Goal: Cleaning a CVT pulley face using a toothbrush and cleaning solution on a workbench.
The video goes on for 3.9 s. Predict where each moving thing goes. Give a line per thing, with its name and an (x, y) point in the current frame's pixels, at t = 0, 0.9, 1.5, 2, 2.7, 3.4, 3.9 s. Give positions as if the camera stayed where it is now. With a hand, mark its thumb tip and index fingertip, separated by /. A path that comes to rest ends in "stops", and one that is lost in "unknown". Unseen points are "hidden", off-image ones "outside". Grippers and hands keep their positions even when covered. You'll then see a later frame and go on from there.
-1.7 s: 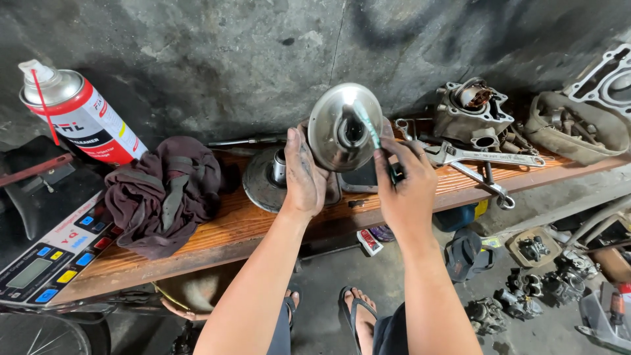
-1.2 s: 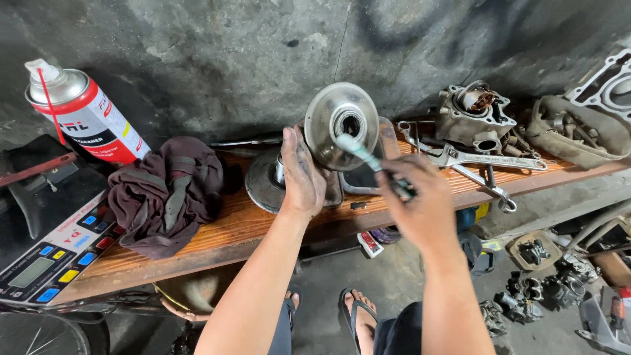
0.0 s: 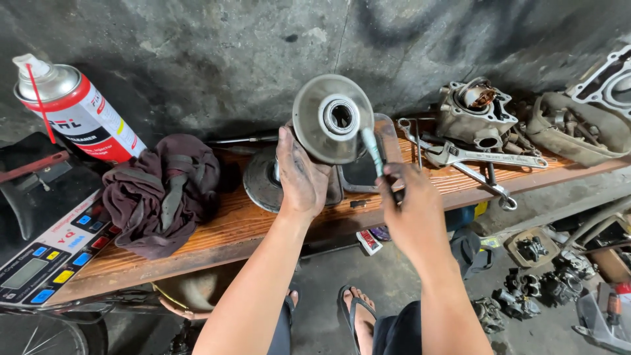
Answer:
green and white toothbrush: (380, 165) (373, 137) (371, 143) (384, 168) (414, 144) (445, 135) (444, 139)
pulley face with short hub: (334, 118) (353, 128) (350, 130) (347, 128) (346, 125) (379, 148) (374, 130)
left hand: (280, 128)/(303, 104) (298, 135)/(316, 113) (303, 132)/(327, 110) (295, 132)/(297, 112) (339, 134)/(321, 110) (363, 172)/(391, 165) (364, 159)/(352, 125)
right hand: (382, 181)/(385, 175) (372, 145)/(374, 140) (373, 143)/(372, 139) (399, 180)/(391, 171) (420, 155)/(414, 148) (421, 140)/(416, 160) (413, 142)/(416, 153)

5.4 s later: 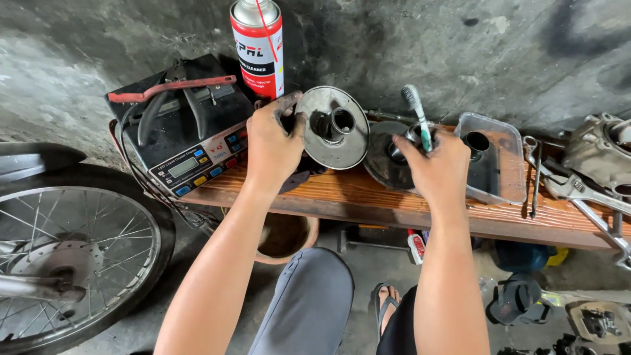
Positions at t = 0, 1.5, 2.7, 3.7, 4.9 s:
green and white toothbrush: (424, 128) (538, 127) (580, 144) (499, 184) (524, 171)
pulley face with short hub: (332, 127) (366, 147) (378, 149) stops
pulley face with long shaft: (396, 154) (478, 137) (511, 130) (480, 111) (487, 115)
left hand: (301, 116)/(299, 94) (328, 131)/(330, 119) (547, 109)/(467, 120) (466, 112)/(458, 100) (464, 115)/(460, 107)
right hand: (398, 138)/(416, 155) (495, 120)/(498, 139) (540, 128)/(535, 141) (498, 185)/(496, 180) (530, 186)/(528, 177)

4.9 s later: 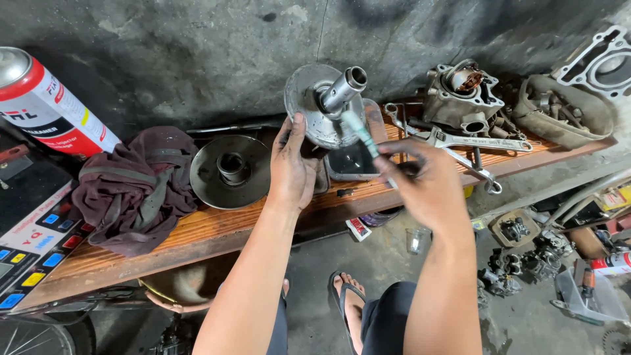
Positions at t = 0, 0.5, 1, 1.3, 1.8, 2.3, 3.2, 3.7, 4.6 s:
green and white toothbrush: (373, 149) (360, 161) (379, 153) (393, 155) (374, 166) (377, 138) (400, 149) (373, 162) (370, 153)
left hand: (302, 111)/(306, 100) (300, 110)/(299, 99) (300, 112)/(300, 98) (298, 109)/(296, 94) (306, 114)/(296, 93) (330, 142)/(299, 106) (288, 115)/(310, 107) (266, 107)/(296, 90) (274, 116)/(292, 99)
right hand: (379, 162)/(379, 153) (369, 174)/(366, 163) (386, 165)/(384, 155) (396, 169)/(389, 158) (376, 177)/(371, 173) (386, 152)/(385, 144) (409, 163)/(404, 154) (374, 167)/(372, 163) (375, 163)/(373, 154)

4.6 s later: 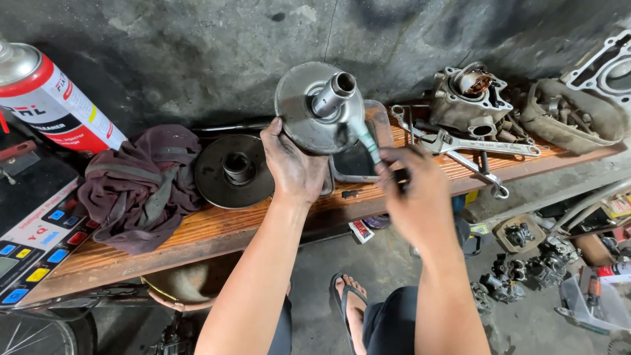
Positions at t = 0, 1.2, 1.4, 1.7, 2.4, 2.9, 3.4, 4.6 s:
green and white toothbrush: (376, 155) (376, 169) (397, 155) (379, 150) (395, 153) (383, 160) (385, 149) (401, 152)
left hand: (279, 117)/(297, 100) (274, 107)/(296, 84) (277, 111)/(294, 91) (304, 129)/(305, 105) (287, 118)/(300, 103) (286, 117)/(301, 98) (290, 116)/(300, 95) (284, 115)/(290, 92)
right hand: (380, 166)/(379, 156) (380, 174)/(381, 170) (403, 161)/(400, 154) (384, 164)/(385, 156) (379, 170)/(380, 162) (388, 167)/(386, 163) (394, 161)/(392, 155) (409, 164)/(403, 157)

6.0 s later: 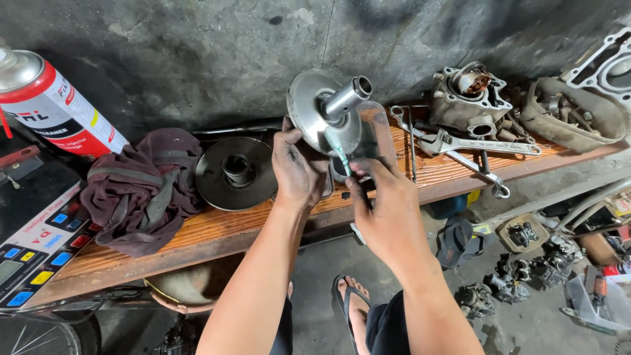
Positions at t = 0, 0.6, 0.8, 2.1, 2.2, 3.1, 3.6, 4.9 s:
green and white toothbrush: (346, 167) (340, 170) (378, 152) (397, 155) (396, 162) (373, 159) (348, 163) (420, 124)
pulley face with long shaft: (325, 110) (320, 112) (318, 111) (310, 111) (312, 110) (317, 110) (308, 108) (333, 123)
left hand: (299, 127)/(303, 105) (263, 114)/(296, 93) (258, 113)/(293, 89) (252, 109)/(289, 88) (264, 106)/(294, 90) (294, 115)/(304, 93) (256, 115)/(290, 88) (247, 106)/(304, 87)
right hand: (352, 176)/(351, 168) (348, 181)/(346, 172) (381, 165)/(381, 154) (402, 161)/(399, 154) (392, 164)/(389, 160) (375, 171)/(376, 161) (351, 180)/(354, 167) (428, 132)/(424, 124)

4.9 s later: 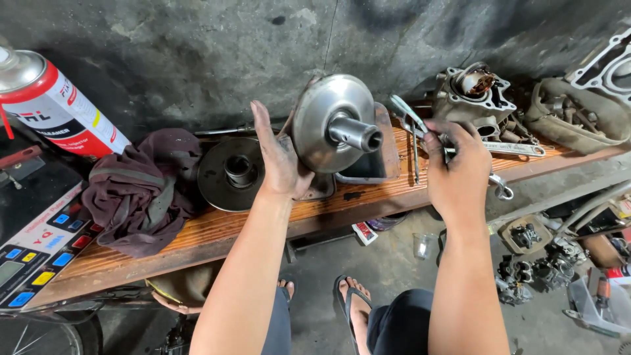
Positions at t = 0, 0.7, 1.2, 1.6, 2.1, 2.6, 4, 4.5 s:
green and white toothbrush: (422, 126) (380, 124) (401, 112) (405, 116) (403, 119) (400, 128) (407, 139) (374, 140)
pulley face with long shaft: (334, 124) (354, 138) (349, 138) (349, 133) (338, 124) (329, 114) (322, 113) (329, 117)
left hand: (248, 107)/(305, 88) (288, 112)/(352, 84) (277, 111)/(340, 82) (269, 110)/(333, 80) (253, 114)/(307, 92) (248, 119)/(304, 102) (258, 143)/(293, 88) (270, 147)/(294, 89)
right hand: (430, 134)/(426, 127) (383, 126)/(379, 121) (404, 119)/(402, 110) (410, 123)/(409, 115) (409, 130)/(407, 121) (407, 137)/(404, 126) (410, 159)/(407, 154) (377, 152)/(375, 139)

